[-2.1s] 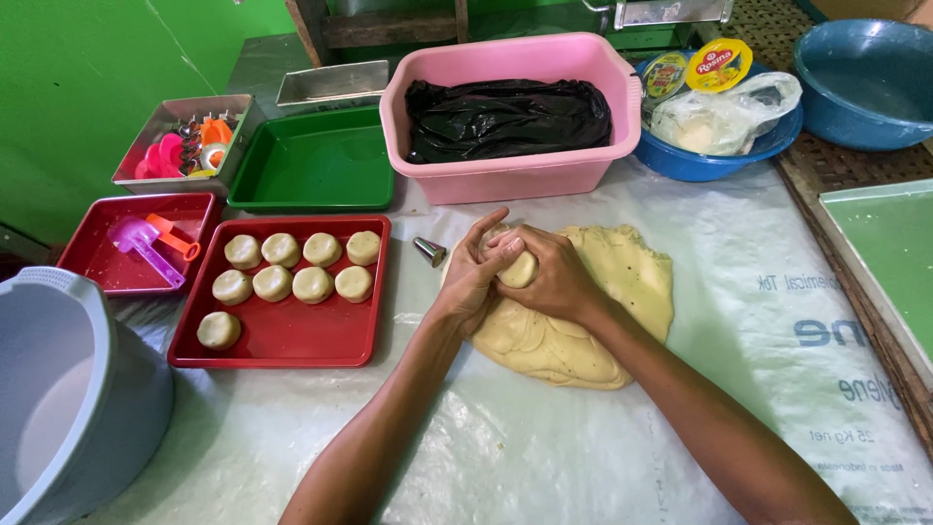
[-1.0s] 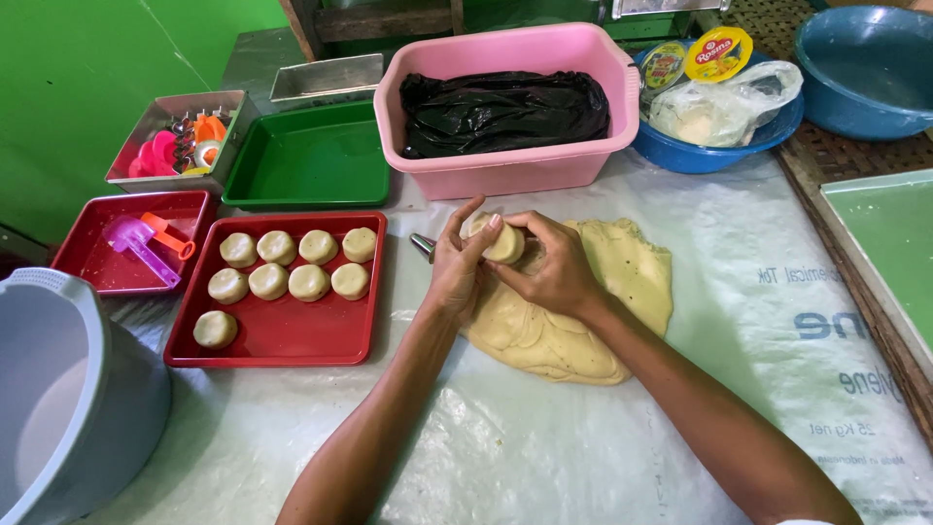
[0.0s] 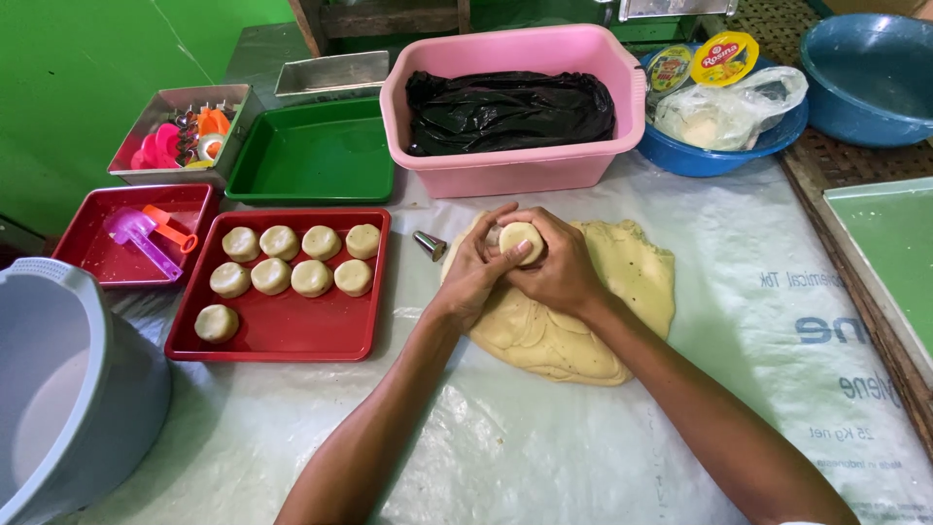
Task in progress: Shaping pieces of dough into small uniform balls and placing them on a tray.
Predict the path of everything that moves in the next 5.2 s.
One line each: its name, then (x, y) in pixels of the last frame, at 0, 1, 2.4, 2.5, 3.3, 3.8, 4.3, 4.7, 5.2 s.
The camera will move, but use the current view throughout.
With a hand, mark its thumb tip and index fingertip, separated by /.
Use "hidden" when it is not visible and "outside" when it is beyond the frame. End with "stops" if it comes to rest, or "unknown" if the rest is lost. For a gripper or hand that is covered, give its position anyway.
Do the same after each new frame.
round dough ball: (520, 242) (523, 255) (510, 260) (510, 260) (502, 245) (497, 252) stops
left hand: (528, 248)/(513, 204) (541, 267)/(512, 210) (535, 252)/(515, 207) (538, 255)/(515, 206) (543, 256)/(523, 216) (536, 266)/(515, 206) (544, 273)/(517, 209) (529, 266)/(511, 213) (535, 260)/(514, 215)
right hand: (503, 259)/(501, 228) (503, 267)/(506, 250) (498, 279)/(496, 250) (501, 277)/(499, 250) (495, 257)/(489, 229) (496, 258)/(490, 237) (498, 262)/(484, 234) (500, 271)/(483, 240) (507, 267)/(484, 237)

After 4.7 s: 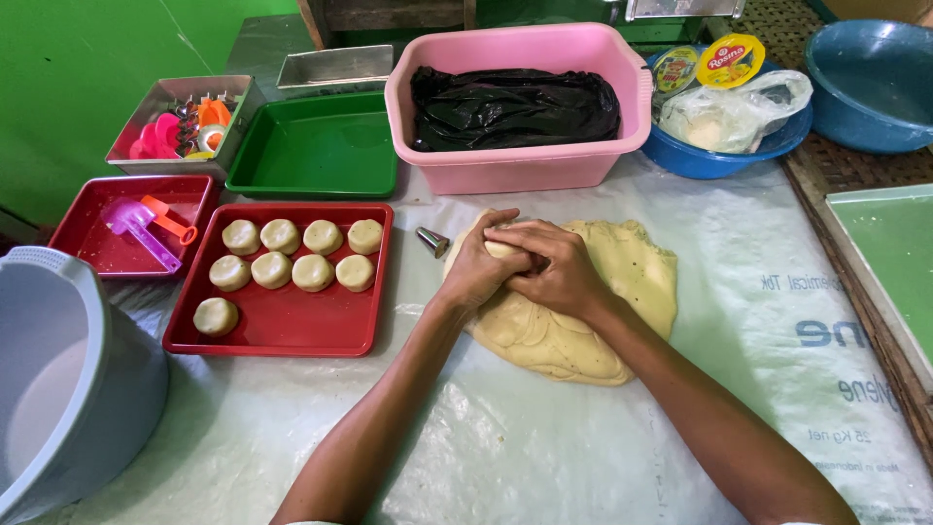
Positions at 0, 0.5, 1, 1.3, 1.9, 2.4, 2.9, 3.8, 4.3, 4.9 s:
round dough ball: (504, 249) (501, 248) (499, 249) (500, 247) (512, 238) (529, 257) (525, 255) (534, 249) (519, 248) (531, 241)
left hand: (534, 265)/(517, 212) (540, 259)/(519, 214) (531, 255)/(511, 213) (478, 205)/(494, 195) (501, 220)/(473, 195) (536, 255)/(506, 199) (535, 264)/(507, 201) (524, 238)/(509, 210) (514, 226)/(502, 202) (528, 241)/(510, 207)
right hand: (505, 270)/(490, 238) (512, 266)/(490, 235) (506, 271)/(490, 233) (491, 275)/(493, 223) (493, 257)/(511, 218) (505, 270)/(500, 244) (506, 271)/(498, 238) (508, 252)/(510, 236) (495, 272)/(493, 217) (509, 256)/(521, 218)

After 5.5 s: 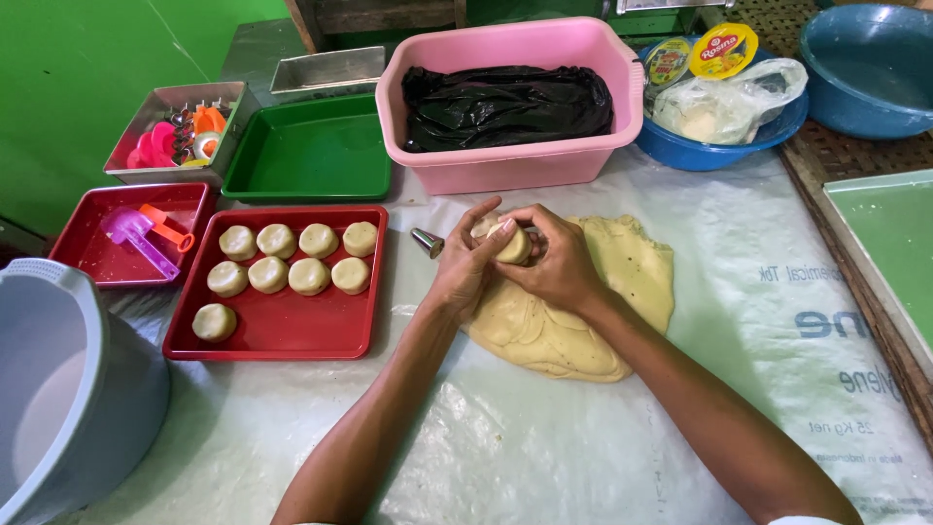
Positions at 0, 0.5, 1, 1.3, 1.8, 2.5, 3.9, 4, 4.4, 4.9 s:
left hand: (510, 224)/(496, 199) (524, 245)/(501, 203) (537, 263)/(510, 195) (538, 269)/(509, 191) (499, 218)/(477, 195) (508, 229)/(496, 195) (518, 236)/(502, 203) (518, 238)/(499, 204) (522, 239)/(510, 209) (515, 231)/(510, 207)
right hand: (486, 267)/(501, 223) (501, 244)/(513, 234) (502, 260)/(504, 241) (499, 257)/(491, 229) (495, 265)/(497, 227) (494, 262)/(494, 221) (496, 261)/(493, 223) (498, 258)/(495, 221) (492, 260)/(492, 225) (490, 260)/(488, 222)

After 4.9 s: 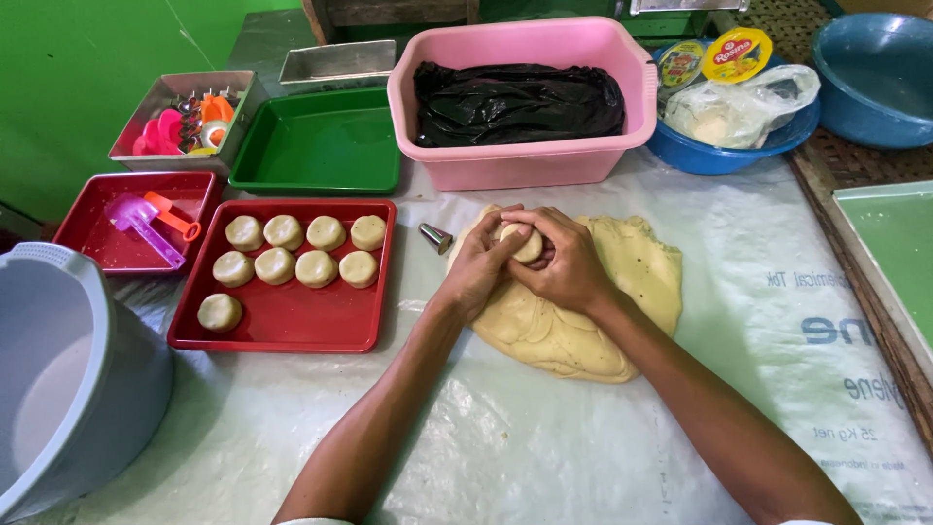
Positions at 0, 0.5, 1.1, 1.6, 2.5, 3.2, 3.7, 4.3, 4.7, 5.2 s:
round dough ball: (520, 242) (590, 212) (498, 155) (366, 215) (276, 311) stops
small irregular lump of dough: hidden hidden hidden hidden hidden hidden hidden (527, 228) (536, 243) (548, 235)
left hand: (526, 229)/(520, 207) (549, 175)/(569, 181) (622, 210)/(650, 229) (670, 219)/(660, 210) (654, 233)/(647, 215) (536, 208)/(541, 200) (512, 226)/(487, 201) (505, 216)/(488, 183) (504, 215)/(494, 206) (513, 218)/(507, 212)
right hand: (500, 258)/(501, 220) (576, 215)/(593, 162) (536, 194)/(492, 129) (374, 236)/(357, 201) (466, 217)/(453, 182) (569, 221)/(561, 209) (546, 225)/(534, 205) (527, 202)/(516, 209) (515, 212)/(532, 232) (524, 198)/(535, 231)

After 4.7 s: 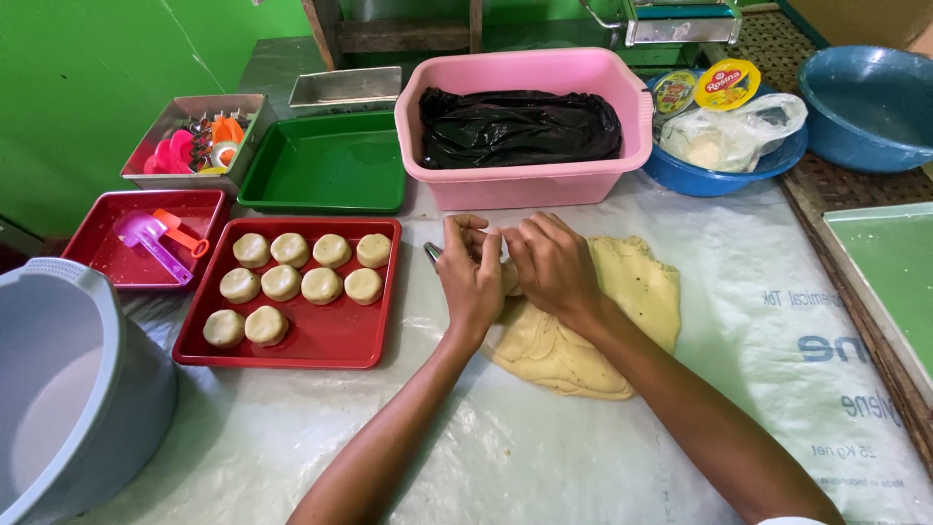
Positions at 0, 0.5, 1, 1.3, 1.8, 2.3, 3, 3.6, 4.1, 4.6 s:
small irregular lump of dough: (525, 262) (536, 255) (543, 242) (542, 241) (537, 242) (540, 254) (539, 265) (538, 272) (567, 239) (573, 220)
left hand: (494, 235)/(484, 227) (503, 238)/(497, 232) (512, 245)/(506, 241) (509, 246)/(504, 238) (505, 247)/(503, 239) (505, 246)/(500, 234) (506, 251)/(512, 242) (509, 256)/(513, 243) (509, 256)/(513, 247) (510, 255)/(521, 255)
right hand: (504, 233)/(521, 252) (514, 219)/(525, 250) (544, 202)/(548, 254) (534, 213)/(547, 260) (518, 247)/(518, 242) (530, 289)/(527, 252) (539, 277)/(531, 272) (551, 280)/(540, 276) (570, 254)/(555, 240) (598, 173)/(549, 205)

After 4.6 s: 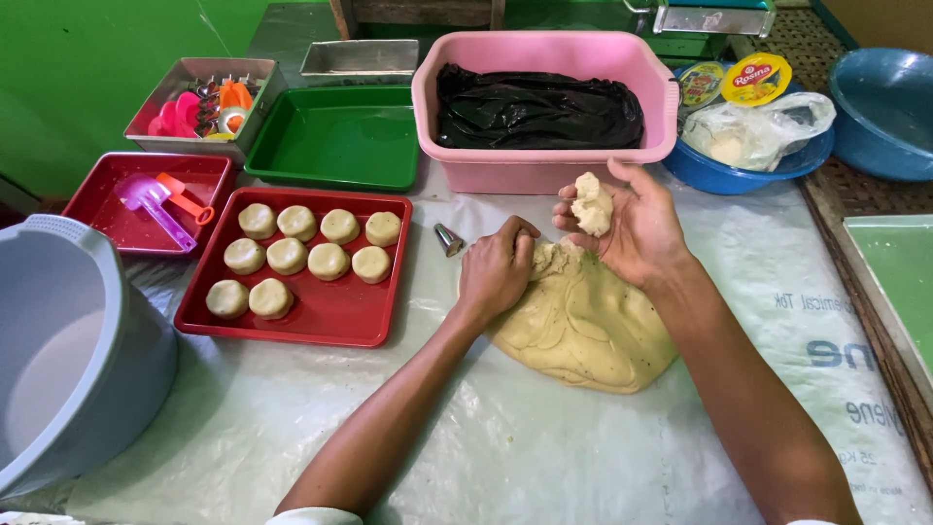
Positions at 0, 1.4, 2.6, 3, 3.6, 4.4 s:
small irregular lump of dough: (590, 206) (592, 206) (613, 231) (611, 235) (568, 245) (571, 247)
left hand: (523, 238)/(533, 240) (548, 246)/(532, 233) (566, 258)/(544, 241) (565, 257)/(544, 242) (560, 271)/(540, 237) (555, 271)/(541, 237)
right hand: (620, 158)/(566, 189) (609, 164)/(571, 163) (613, 163)/(622, 227) (591, 173)/(604, 236) (535, 245)/(568, 264) (535, 258)/(565, 259)

